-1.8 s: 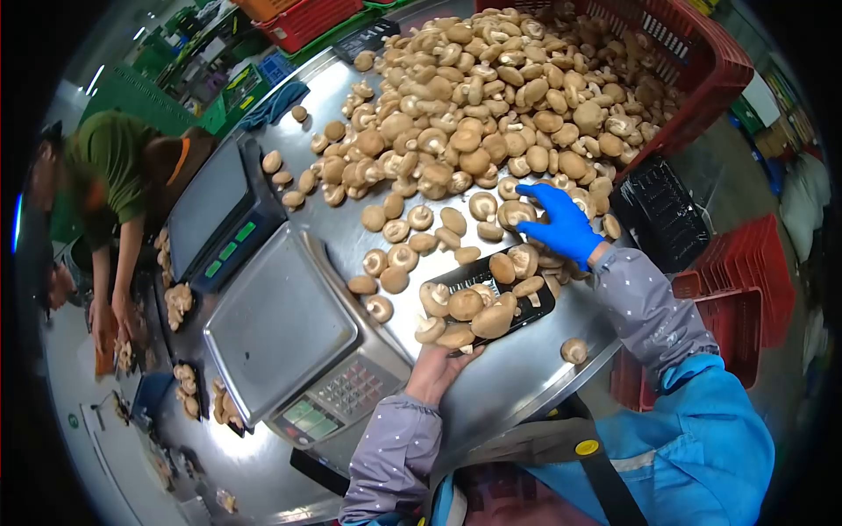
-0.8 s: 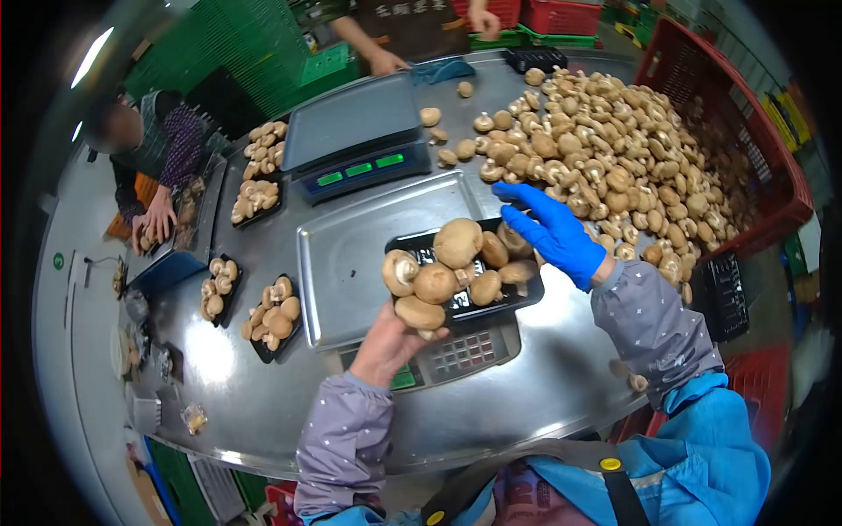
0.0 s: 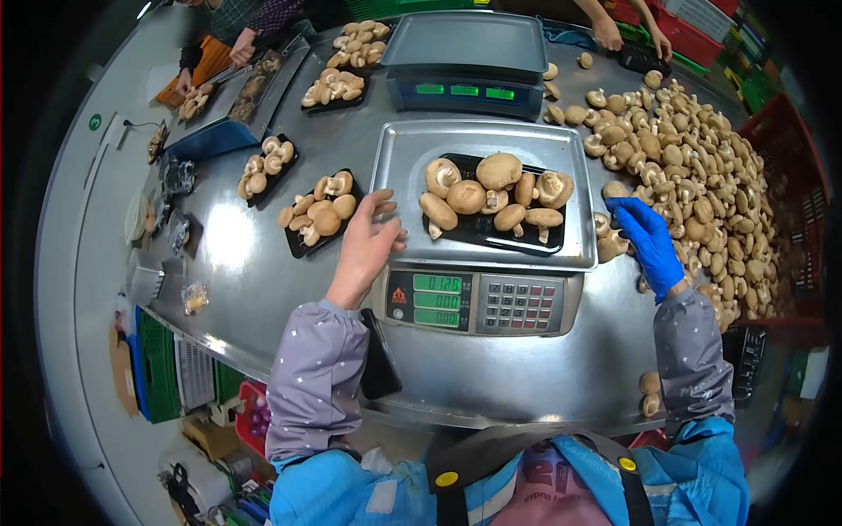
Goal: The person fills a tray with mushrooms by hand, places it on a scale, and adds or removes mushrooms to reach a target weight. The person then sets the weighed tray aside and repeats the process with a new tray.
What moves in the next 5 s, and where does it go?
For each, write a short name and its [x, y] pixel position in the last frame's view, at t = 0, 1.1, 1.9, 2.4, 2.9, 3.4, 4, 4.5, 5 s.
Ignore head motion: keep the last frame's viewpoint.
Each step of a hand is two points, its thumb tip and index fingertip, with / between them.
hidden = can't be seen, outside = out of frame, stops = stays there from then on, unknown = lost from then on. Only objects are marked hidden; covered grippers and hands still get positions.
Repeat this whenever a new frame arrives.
black plastic mushroom tray: [497, 204] [435, 189] [248, 241] stops
black plastic mushroom tray: hidden hidden hidden hidden [737, 366] [753, 366] [649, 263] [668, 249] [652, 287]
left hand: [394, 222]/[389, 196] [369, 221]/[373, 199] [237, 280]/[235, 274] [239, 290]/[236, 284] [281, 222]/[277, 210] [536, 257]/[523, 232] [636, 265]/[636, 265] [669, 233]/[663, 226] [632, 300]/[629, 274]
right hand: [620, 215]/[610, 207] [515, 184]/[513, 152] [580, 191]/[575, 186] [734, 360]/[751, 348] [730, 386]/[735, 382] [746, 379]/[748, 381] [674, 294]/[679, 285] [704, 207]/[710, 193] [710, 282]/[708, 272]

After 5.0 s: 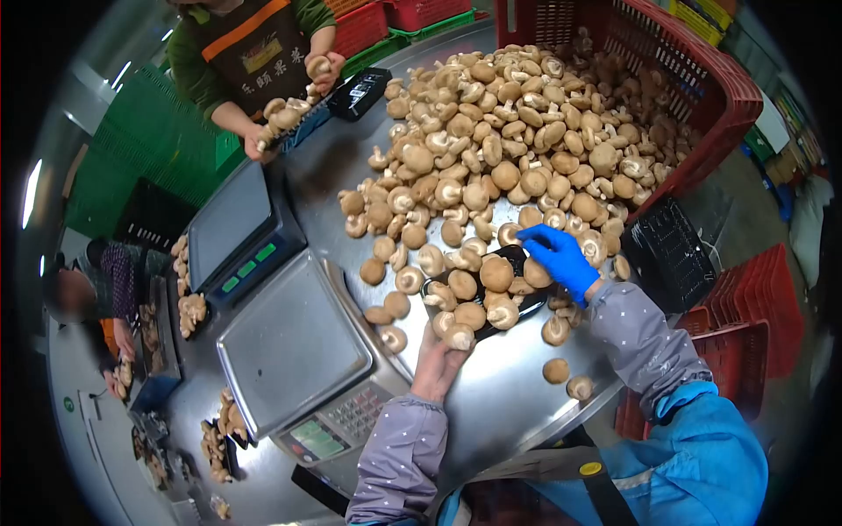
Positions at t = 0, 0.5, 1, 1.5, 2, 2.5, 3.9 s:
black plastic mushroom tray: [487, 295] [455, 329] [328, 347] [302, 352] stops
brown shiitake mushroom: hidden hidden hidden [365, 316] [420, 321] [288, 344] [288, 338]
left hand: [456, 336]/[444, 312] [407, 386]/[401, 359] [298, 398]/[292, 374] [256, 412]/[251, 397] [282, 467]/[276, 457] [306, 494]/[298, 485] [264, 434]/[257, 416]
right hand: [527, 247]/[520, 238] [511, 241]/[500, 226] [339, 393]/[299, 363] [364, 340]/[352, 305] [420, 317]/[418, 309] [282, 339]/[278, 323] [365, 366]/[354, 341]

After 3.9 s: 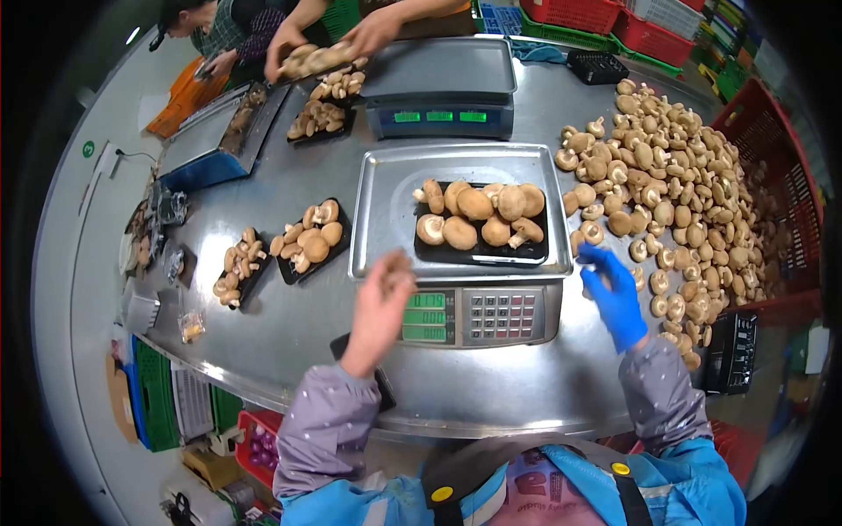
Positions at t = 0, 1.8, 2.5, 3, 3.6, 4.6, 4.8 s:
black plastic mushroom tray: hidden hidden [740, 350] [656, 363] [631, 372] [654, 299] [645, 313]
left hand: [411, 278]/[403, 254] [247, 221]/[247, 218] [399, 177]/[385, 157] [637, 362]/[626, 356] [604, 363]/[605, 359] [635, 310]/[631, 306] [621, 332]/[617, 322]
right hand: [584, 273]/[583, 247] [724, 343]/[737, 331] [732, 365]/[732, 368] [648, 404]/[657, 394] [676, 363]/[700, 342] [706, 290]/[699, 278] [712, 307]/[703, 291]

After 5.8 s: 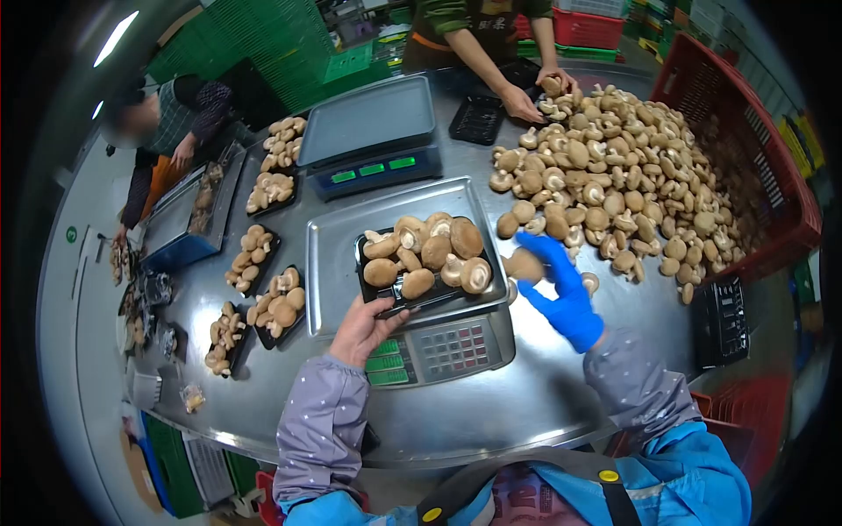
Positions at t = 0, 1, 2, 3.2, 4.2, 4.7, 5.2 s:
black plastic mushroom tray: [426, 264] [407, 273] [314, 221] [294, 231] stops
black plastic mushroom tray: hidden hidden hidden hidden [651, 320] [575, 268] [576, 254]
left hand: [390, 297]/[391, 281] [327, 303]/[326, 286] [285, 271]/[279, 252] [260, 262]/[255, 255] [546, 362]/[545, 352] [551, 286]/[556, 290] [560, 267]/[560, 265]
right hand: [522, 283]/[526, 239] [566, 305]/[566, 278] [411, 216]/[408, 197] [726, 331]/[728, 318] [669, 357]/[673, 349] [603, 283]/[602, 272] [519, 127]/[518, 110]

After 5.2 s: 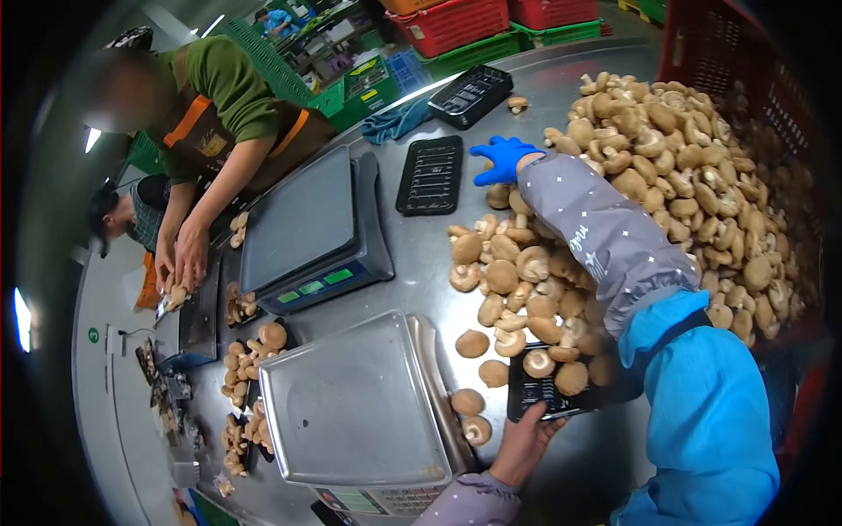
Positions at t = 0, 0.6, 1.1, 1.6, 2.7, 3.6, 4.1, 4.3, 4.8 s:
black plastic mushroom tray: [568, 379] [580, 379] [594, 422] [583, 460] [347, 434] [347, 434] [347, 434] [347, 434] [338, 432]
brown shiitake mushroom: hidden hidden hidden hidden [285, 382] [251, 419] [306, 452] stops
left hand: [543, 402]/[546, 394] [546, 402]/[543, 386] [545, 456]/[545, 439] [547, 503]/[547, 465] [281, 450]/[287, 432] [258, 431]/[244, 407] [315, 465]/[288, 445] [304, 466]/[281, 444] [310, 440]/[308, 418]
right hand: [479, 184]/[476, 154] [524, 275]/[511, 263] [596, 342]/[589, 318] [610, 494]/[625, 468] [430, 460]/[423, 448] [461, 464]/[456, 454] [390, 514]/[386, 503] [410, 508]/[407, 497] [376, 437]/[394, 389]

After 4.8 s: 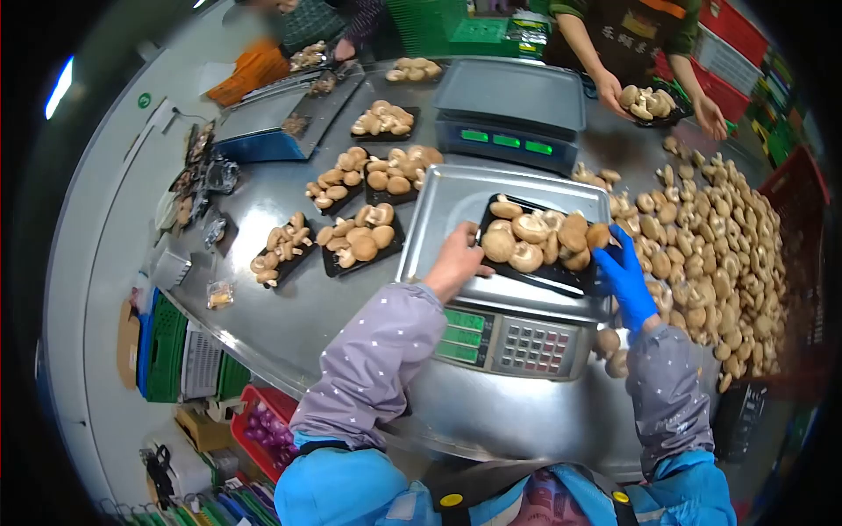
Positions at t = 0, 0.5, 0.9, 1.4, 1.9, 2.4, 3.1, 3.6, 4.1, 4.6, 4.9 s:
black plastic mushroom tray: [541, 245] [412, 160] [273, 124] [276, 105] [276, 105] [276, 105] hidden hidden hidden hidden hidden
black plastic mushroom tray: hidden hidden hidden hidden [738, 420] [746, 421] [748, 420] [638, 419] [701, 331] [663, 368] [646, 402]
brown shiitake mushroom: [497, 245] [367, 185] [261, 149] hidden hidden hidden hidden hidden hidden hidden hidden
left hand: [480, 249]/[479, 230] [366, 199]/[370, 181] [263, 158]/[263, 151] [282, 147]/[277, 151] [372, 154]/[375, 143] [566, 280]/[564, 264] [621, 387]/[622, 374] [615, 414]/[611, 420] [686, 313]/[685, 309] [644, 371]/[649, 358] [613, 400]/[621, 386]
right hand: [598, 252]/[609, 230] [546, 193]/[551, 171] [623, 218]/[626, 206] [720, 348]/[724, 339] [726, 443]/[735, 437] [729, 440]/[732, 439] [739, 436]/[739, 436] [638, 453]/[643, 447] [742, 295]/[750, 280] [698, 361]/[715, 339] [696, 398]/[706, 385]

